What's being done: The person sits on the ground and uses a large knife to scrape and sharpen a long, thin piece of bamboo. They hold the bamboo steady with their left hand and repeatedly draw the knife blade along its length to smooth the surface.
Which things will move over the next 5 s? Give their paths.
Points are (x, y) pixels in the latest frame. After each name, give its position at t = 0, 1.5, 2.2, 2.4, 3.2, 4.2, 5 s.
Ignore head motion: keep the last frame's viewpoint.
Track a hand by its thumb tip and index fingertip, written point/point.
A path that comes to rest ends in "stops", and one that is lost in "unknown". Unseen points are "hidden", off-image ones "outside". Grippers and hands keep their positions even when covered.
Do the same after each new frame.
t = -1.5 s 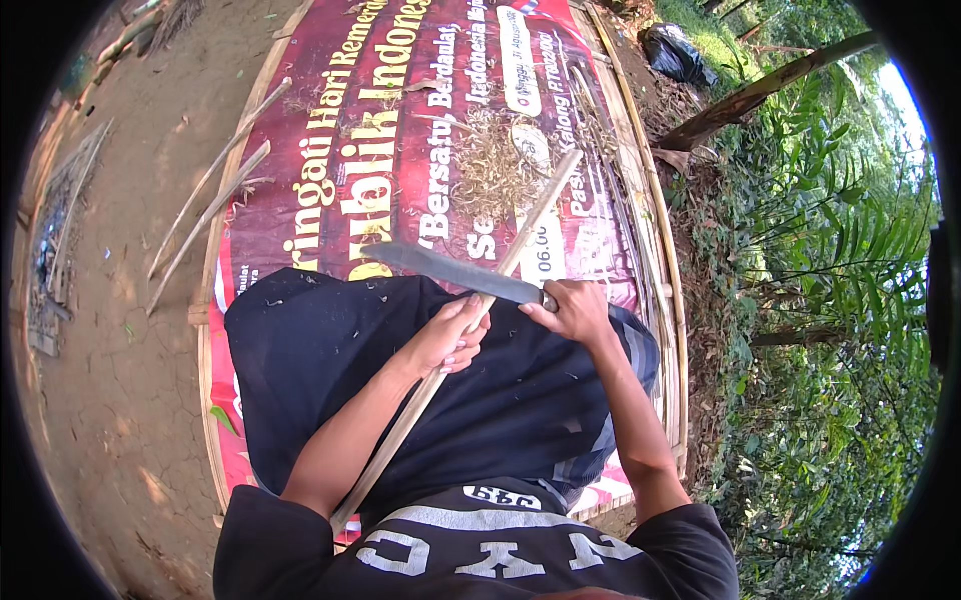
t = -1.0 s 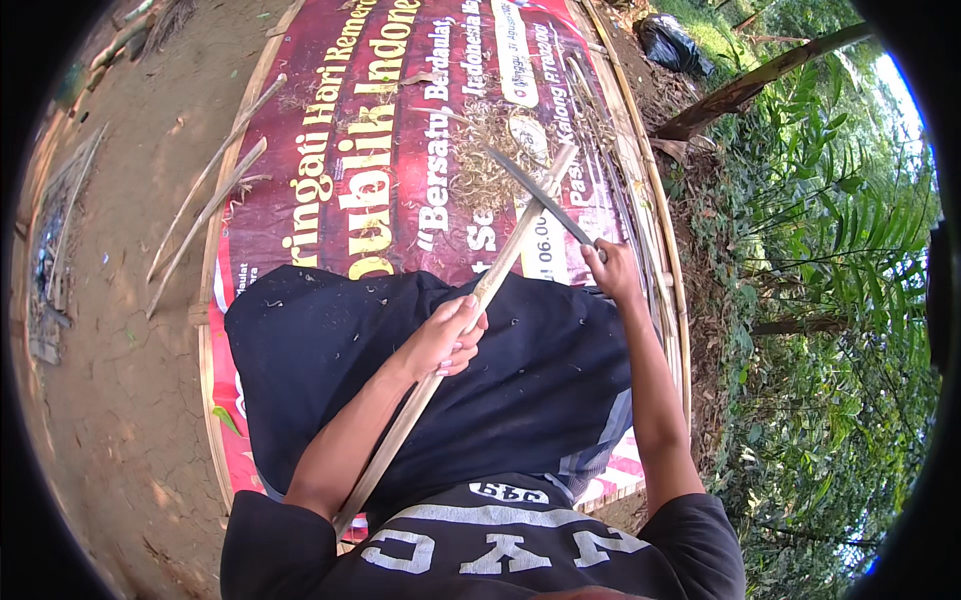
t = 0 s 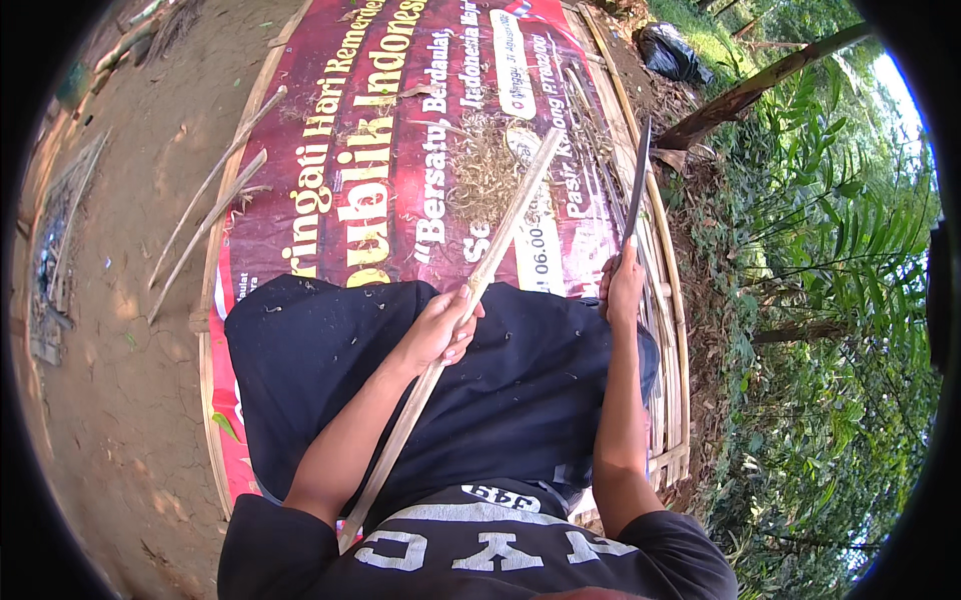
large knife with wooden handle: (634, 210) (468, 288) (464, 272) (458, 267) (469, 277) stops
long thin bamboo strip: (458, 318) (417, 347) (407, 351) (408, 343) (412, 354) stops
left hand: (464, 286)/(477, 317) (470, 277)/(459, 307) (465, 263)/(464, 289) (457, 263)/(459, 287) (472, 270)/(470, 297) stops
right hand: (631, 243)/(607, 271) (601, 420)/(606, 411) (582, 402)/(596, 384) (576, 401)/(592, 383) (563, 452)/(582, 439) (599, 465)/(601, 456) (599, 471)/(612, 463)

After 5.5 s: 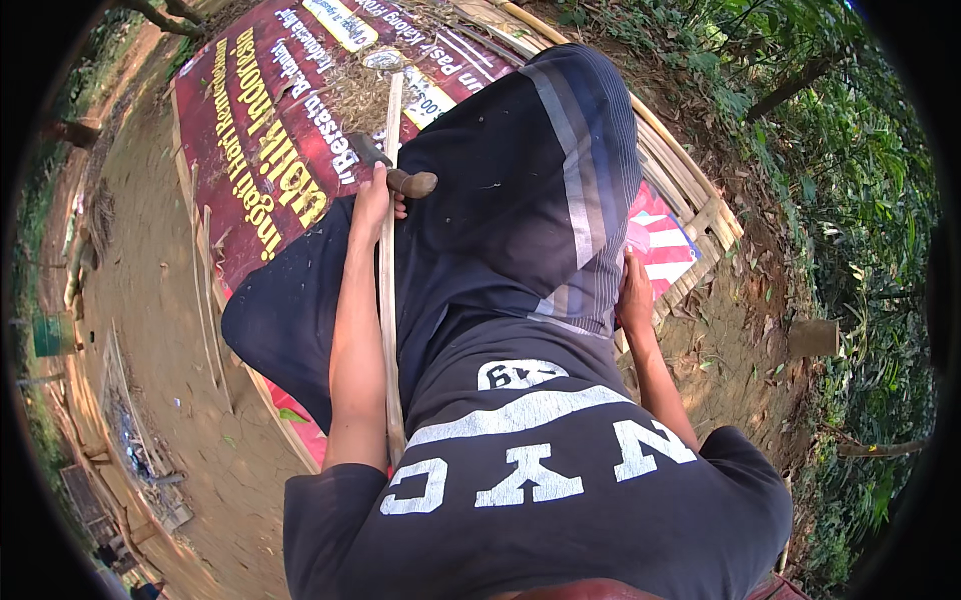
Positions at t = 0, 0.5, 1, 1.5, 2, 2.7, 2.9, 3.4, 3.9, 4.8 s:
large knife with wooden handle: (386, 169) (384, 172) (394, 176) (376, 167) (378, 128) (346, 168) (353, 184) (362, 188) (372, 177) (411, 87)
long thin bamboo strip: (386, 262) (384, 265) (393, 266) (403, 245) (395, 203) (372, 210) (367, 206) (382, 208) (385, 207) (392, 207)
left hand: (378, 161)/(402, 182) (377, 163)/(401, 184) (382, 165)/(402, 193) (384, 180)/(412, 195) (387, 163)/(407, 180) (365, 168)/(388, 179) (360, 167)/(385, 177) (377, 166)/(398, 179) (384, 166)/(402, 181) (395, 170)/(411, 186)
right hand: (625, 266)/(625, 253) (606, 280)/(608, 258) (503, 137)/(511, 120) (410, 192)/(431, 177) (432, 149)/(445, 177) (392, 163)/(428, 155) (396, 163)/(423, 140) (405, 167)/(429, 143) (414, 154)/(441, 125) (457, 95)/(490, 81)

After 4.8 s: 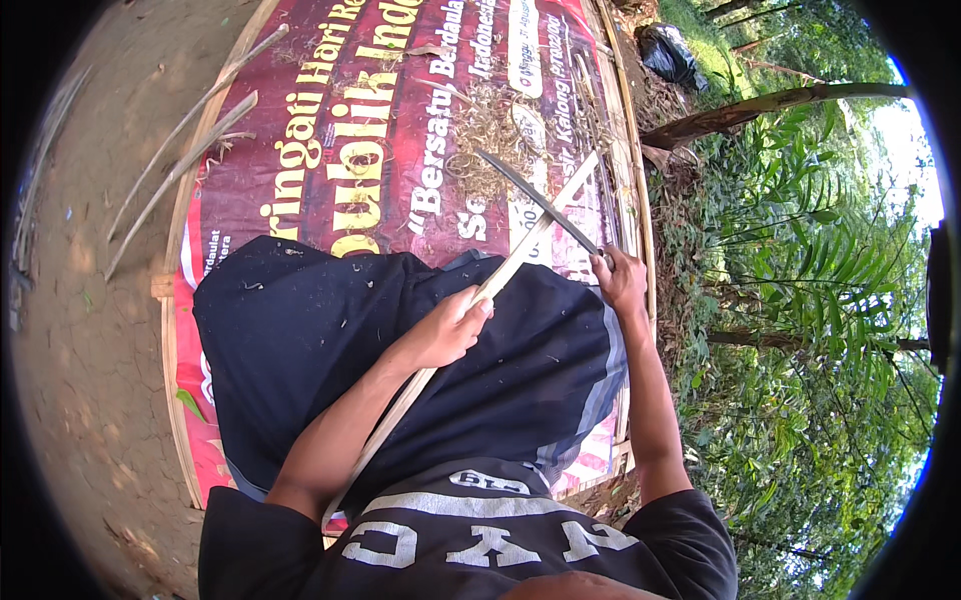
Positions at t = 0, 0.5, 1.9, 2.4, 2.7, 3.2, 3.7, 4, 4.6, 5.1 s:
large knife with wooden handle: (547, 207) (543, 201) (577, 209) (592, 208) (555, 181) (590, 199) (596, 213) (596, 200) (433, 230) (401, 272)
long thin bamboo strip: (458, 325) (450, 321) (444, 346) (428, 339) (451, 299) (487, 270) (492, 284) (476, 274) (473, 266) (459, 259)
left hand: (492, 301)/(489, 321) (488, 295)/(483, 313) (487, 313)/(480, 327) (452, 328)/(445, 342) (471, 293)/(469, 300) (507, 259)/(502, 261) (508, 283)/(497, 277) (458, 317)/(454, 332) (463, 253)/(475, 277) (448, 267)/(450, 291)
right hand: (576, 263)/(604, 273) (573, 251)/(597, 267) (600, 241)/(614, 256) (596, 241)/(606, 260) (581, 218)/(579, 241) (572, 226)/(537, 226) (563, 220)/(559, 231) (566, 217)/(556, 234) (487, 282)/(496, 271) (460, 296)/(485, 279)

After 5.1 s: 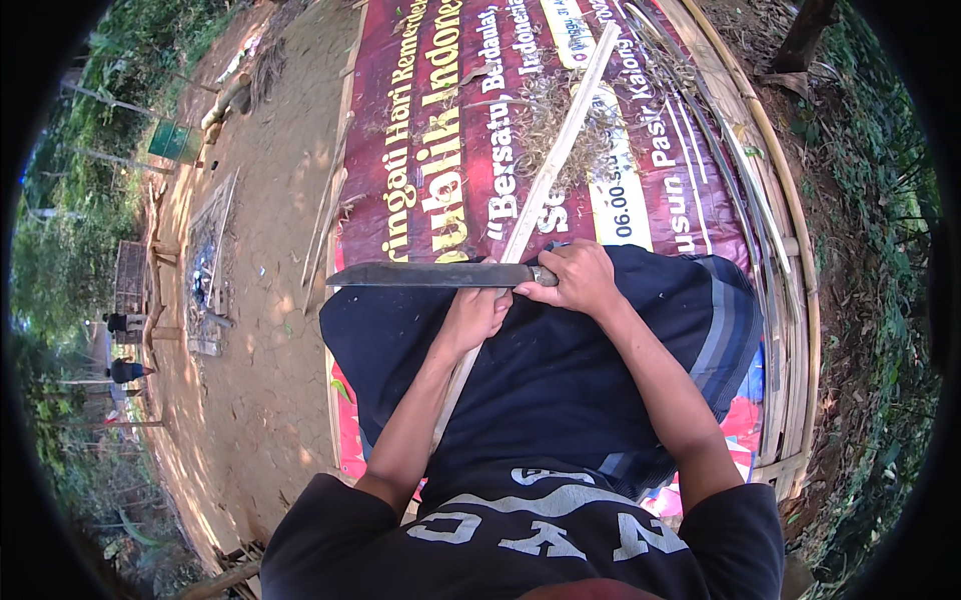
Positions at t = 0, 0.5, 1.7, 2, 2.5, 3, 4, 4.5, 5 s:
large knife with wooden handle: (453, 276) (470, 273) (474, 260) (491, 234) (483, 244) (501, 237) (504, 222) (541, 152) (433, 284)
long thin bamboo strip: (510, 255) (519, 242) (515, 239) (490, 236) (522, 248) (484, 261) (481, 304) (427, 304) (480, 266)
left hand: (496, 265)/(511, 286) (504, 268)/(511, 288) (493, 265)/(502, 295) (471, 262)/(481, 292) (501, 270)/(506, 306) (466, 288)/(470, 321) (455, 316)/(461, 355) (415, 305)/(435, 332) (465, 277)/(488, 310)
right hand: (517, 289)/(553, 269) (537, 283)/(573, 258) (535, 269)/(572, 248) (544, 253)/(582, 239) (538, 260)/(578, 245) (562, 255)/(601, 236) (565, 233)/(601, 225) (585, 203)/(598, 225) (504, 301)/(539, 286)

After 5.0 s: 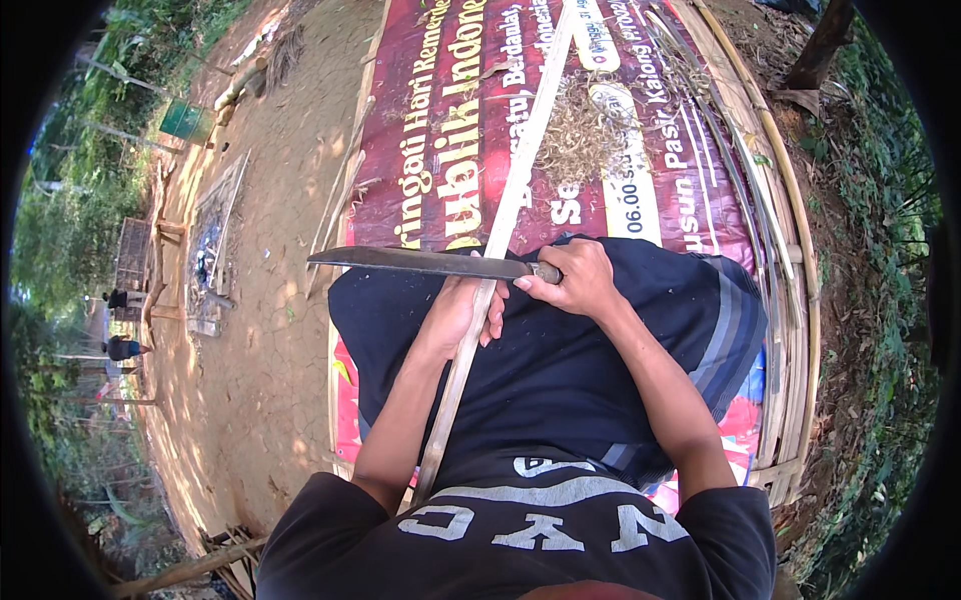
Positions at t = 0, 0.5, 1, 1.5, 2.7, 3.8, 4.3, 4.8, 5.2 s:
large knife with wooden handle: (447, 264) (518, 166) (460, 281) (451, 283) (471, 262) (555, 147) (469, 239) (444, 292) (450, 273)
long thin bamboo strip: (495, 247) (504, 251) (518, 252) (508, 249) (504, 235) (482, 245) (512, 253) (510, 245) (505, 243)
left hand: (480, 257)/(501, 292) (482, 260)/(504, 303) (500, 275)/(512, 309) (484, 264)/(509, 307) (479, 262)/(498, 306) (460, 277)/(484, 319) (494, 269)/(510, 290) (486, 265)/(502, 295) (490, 262)/(502, 293)
right hand: (517, 284)/(551, 272) (568, 208)/(599, 219) (525, 290)/(564, 268) (525, 298)/(559, 273) (542, 272)/(577, 249) (592, 204)/(621, 216) (534, 265)/(565, 261) (520, 305)/(550, 280) (526, 285)/(559, 262)

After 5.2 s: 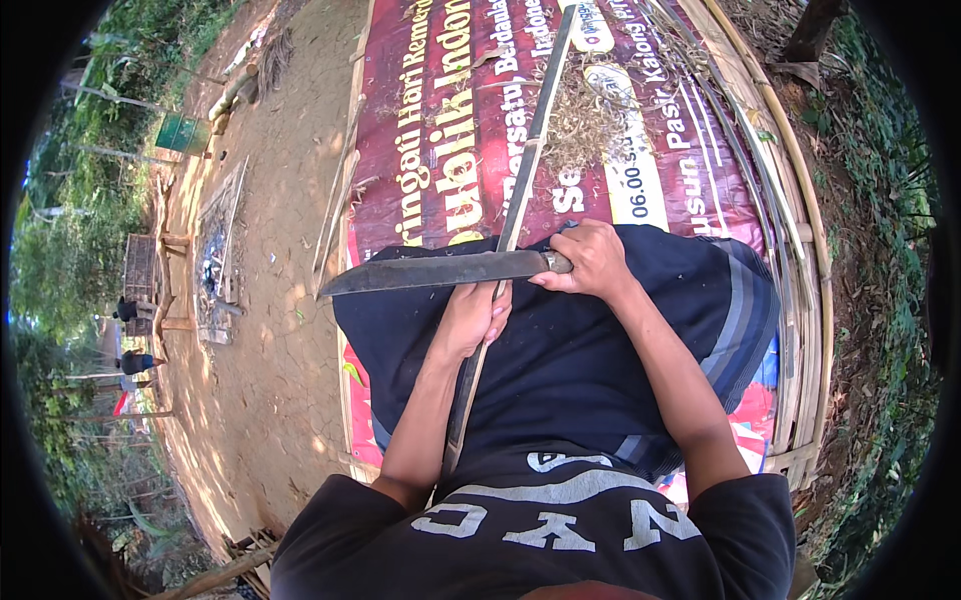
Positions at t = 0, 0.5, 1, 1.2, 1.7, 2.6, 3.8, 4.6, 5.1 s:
large knife with wooden handle: (453, 270) (460, 254) (447, 265) (512, 162) (450, 293) (454, 280) (464, 238) (468, 245) (472, 241)
long thin bamboo strip: (508, 237) (503, 236) (500, 240) (486, 248) (500, 244) (524, 250) (513, 252) (505, 258) (491, 260)
left hand: (493, 257)/(507, 288) (487, 252)/(503, 279) (484, 257)/(498, 284) (474, 264)/(490, 290) (481, 260)/(495, 290) (514, 297)/(526, 299) (511, 280)/(518, 306) (507, 290)/(510, 317) (495, 285)/(497, 311)
right hand: (532, 278)/(565, 252) (528, 275)/(566, 254) (523, 270)/(559, 249) (563, 208)/(595, 212) (519, 302)/(553, 276) (522, 291)/(560, 274) (529, 265)/(562, 254) (534, 258)/(569, 250) (535, 256)/(567, 240)

